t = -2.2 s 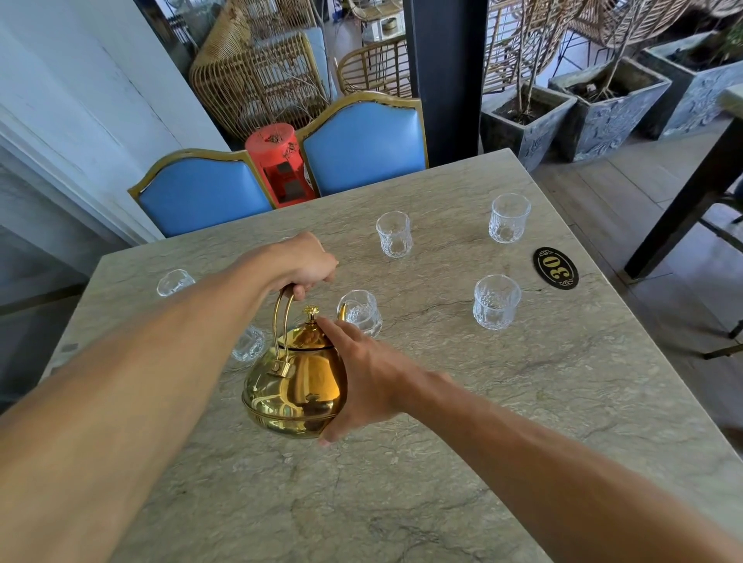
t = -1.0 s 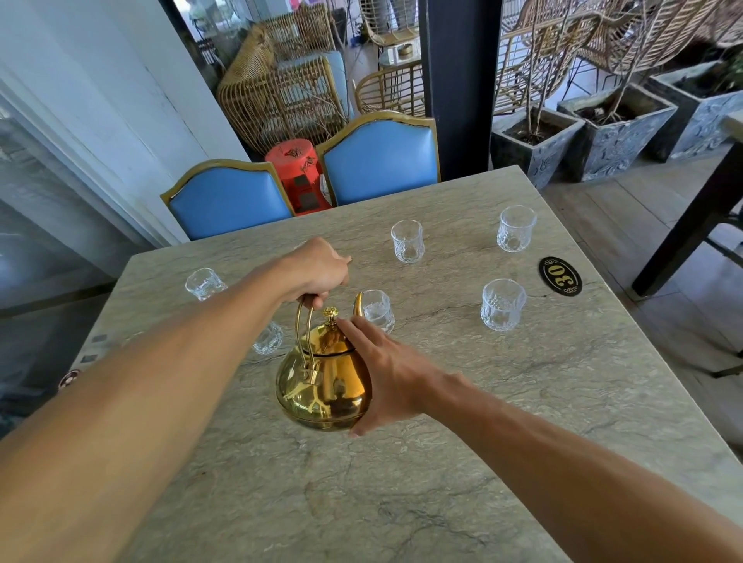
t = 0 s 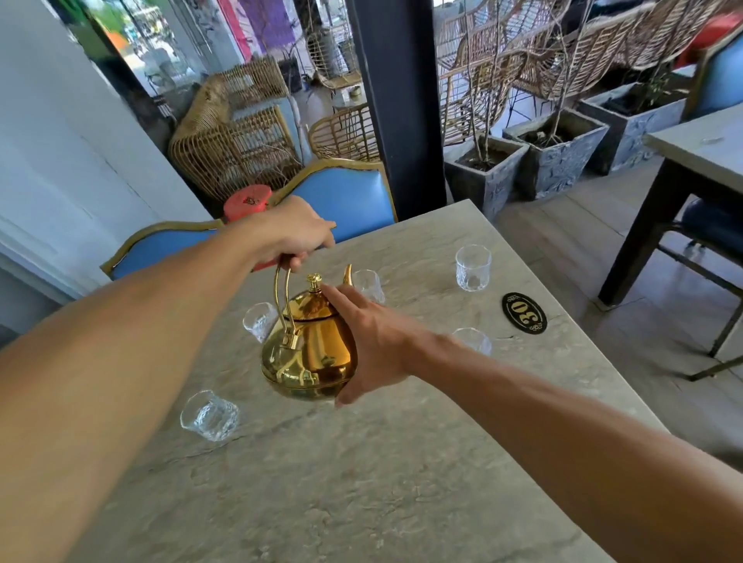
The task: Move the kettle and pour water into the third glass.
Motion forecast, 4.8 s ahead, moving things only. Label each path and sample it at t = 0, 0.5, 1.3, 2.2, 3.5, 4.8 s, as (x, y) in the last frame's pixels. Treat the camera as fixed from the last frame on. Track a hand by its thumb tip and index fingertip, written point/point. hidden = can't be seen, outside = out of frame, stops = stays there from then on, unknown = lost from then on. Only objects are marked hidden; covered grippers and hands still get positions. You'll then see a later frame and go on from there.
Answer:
gold metal kettle: (310, 349) (303, 322) stops
left hand: (328, 243)/(337, 226) (325, 237)/(331, 228) (328, 242)/(331, 237) (330, 246)/(334, 243) stops
right hand: (335, 404)/(318, 280) (322, 365)/(312, 266) (315, 359)/(316, 266) (317, 360)/(319, 268) stops

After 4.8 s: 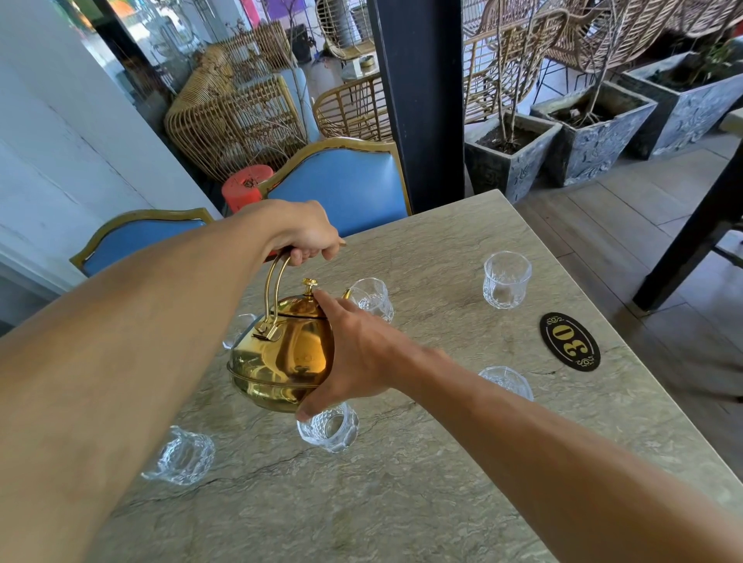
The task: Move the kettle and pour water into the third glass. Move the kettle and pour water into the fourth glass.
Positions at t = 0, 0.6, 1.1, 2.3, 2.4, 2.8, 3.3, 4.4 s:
gold metal kettle: (284, 355) (286, 360) (284, 363) (369, 537) (380, 541) (398, 532) (406, 517) (410, 511)
left hand: (322, 256)/(331, 252) (320, 256)/(330, 251) (312, 245)/(328, 231) (445, 362)/(459, 334) (457, 369)/(472, 341) (474, 373)/(490, 348) (482, 368)/(493, 348) (482, 364)/(486, 355)
right hand: (298, 416)/(310, 288) (303, 422)/(310, 289) (305, 434)/(302, 285) outside/(418, 430) outside/(428, 436) outside/(449, 435) outside/(459, 424) outside/(463, 422)

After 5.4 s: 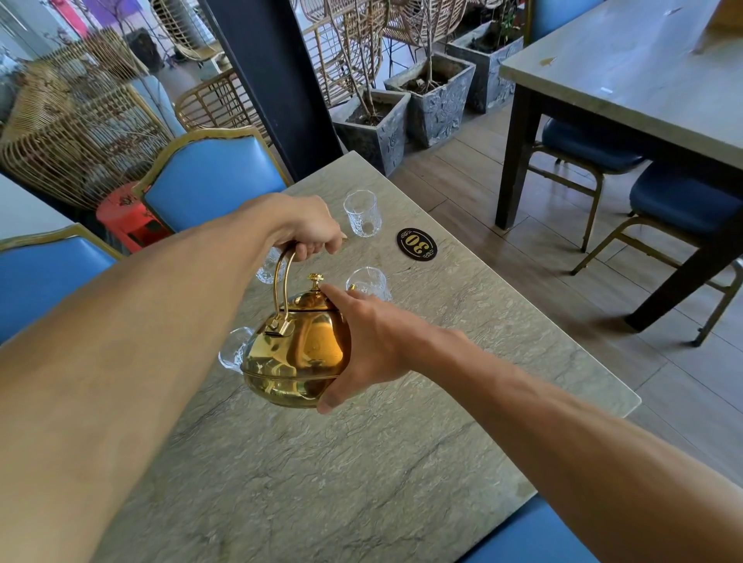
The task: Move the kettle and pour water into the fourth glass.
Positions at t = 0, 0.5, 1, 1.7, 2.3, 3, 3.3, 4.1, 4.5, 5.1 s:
gold metal kettle: (297, 353) (299, 354) (299, 351) (300, 349) (291, 352) (257, 267) (258, 246) (271, 230) (281, 228) (292, 229)
left hand: (330, 251)/(335, 247) (322, 256)/(338, 248) (322, 253)/(338, 249) (320, 253)/(336, 252) (305, 241)/(330, 225) (282, 165)/(296, 158) (289, 156)/(312, 138) (307, 151)/(334, 151) (321, 155)/(340, 159) (332, 158)/(350, 158)
right hand: (319, 405)/(318, 285) (322, 405)/(321, 289) (323, 399)/(321, 286) (324, 399)/(319, 285) (312, 418)/(303, 277) (269, 326)/(278, 199) (264, 300)/(284, 188) (262, 271)/(299, 181) (269, 265)/(310, 182) (281, 260)/(317, 180)

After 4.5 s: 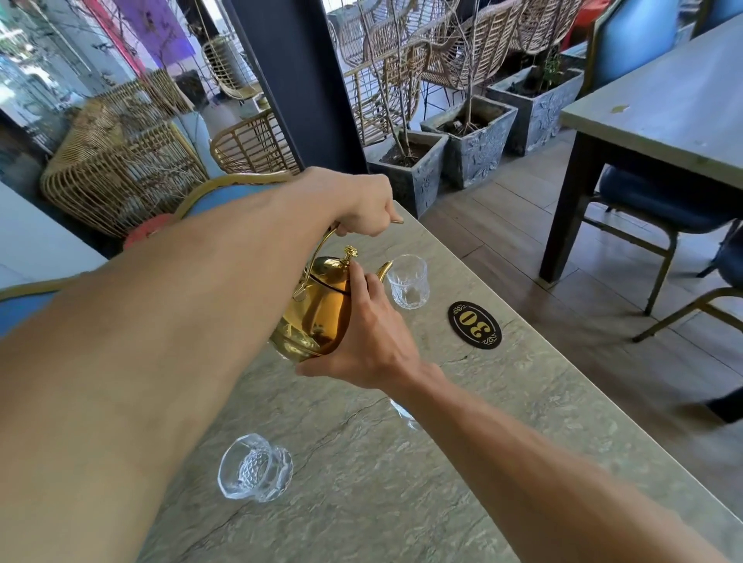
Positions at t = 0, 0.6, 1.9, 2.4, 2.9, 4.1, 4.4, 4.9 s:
gold metal kettle: (312, 313) (326, 313) (334, 309) stops
left hand: (369, 222)/(390, 225) (381, 224)/(402, 223) (395, 220)/(381, 229) stops
right hand: (293, 370)/(354, 256) (310, 365)/(362, 253) (322, 357)/(366, 249) (326, 356)/(368, 249) (327, 354)/(365, 255) (330, 349)/(358, 258) stops

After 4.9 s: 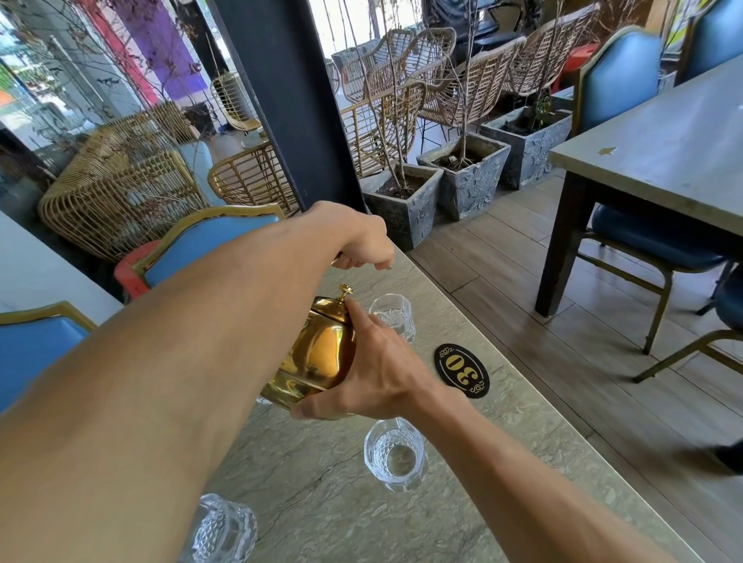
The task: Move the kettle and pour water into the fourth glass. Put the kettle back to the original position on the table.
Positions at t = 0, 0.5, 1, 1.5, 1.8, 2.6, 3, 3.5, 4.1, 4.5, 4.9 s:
gold metal kettle: (309, 354) (301, 361) (272, 369) (185, 449) outside hidden hidden hidden outside outside outside
left hand: (379, 266)/(365, 269) (373, 253)/(356, 265) (327, 223)/(320, 244) (189, 264)/(226, 230) outside unknown
right hand: (295, 409)/(334, 308) (292, 427)/(327, 295) (279, 450)/(301, 290) (217, 549)/(196, 345) outside unknown

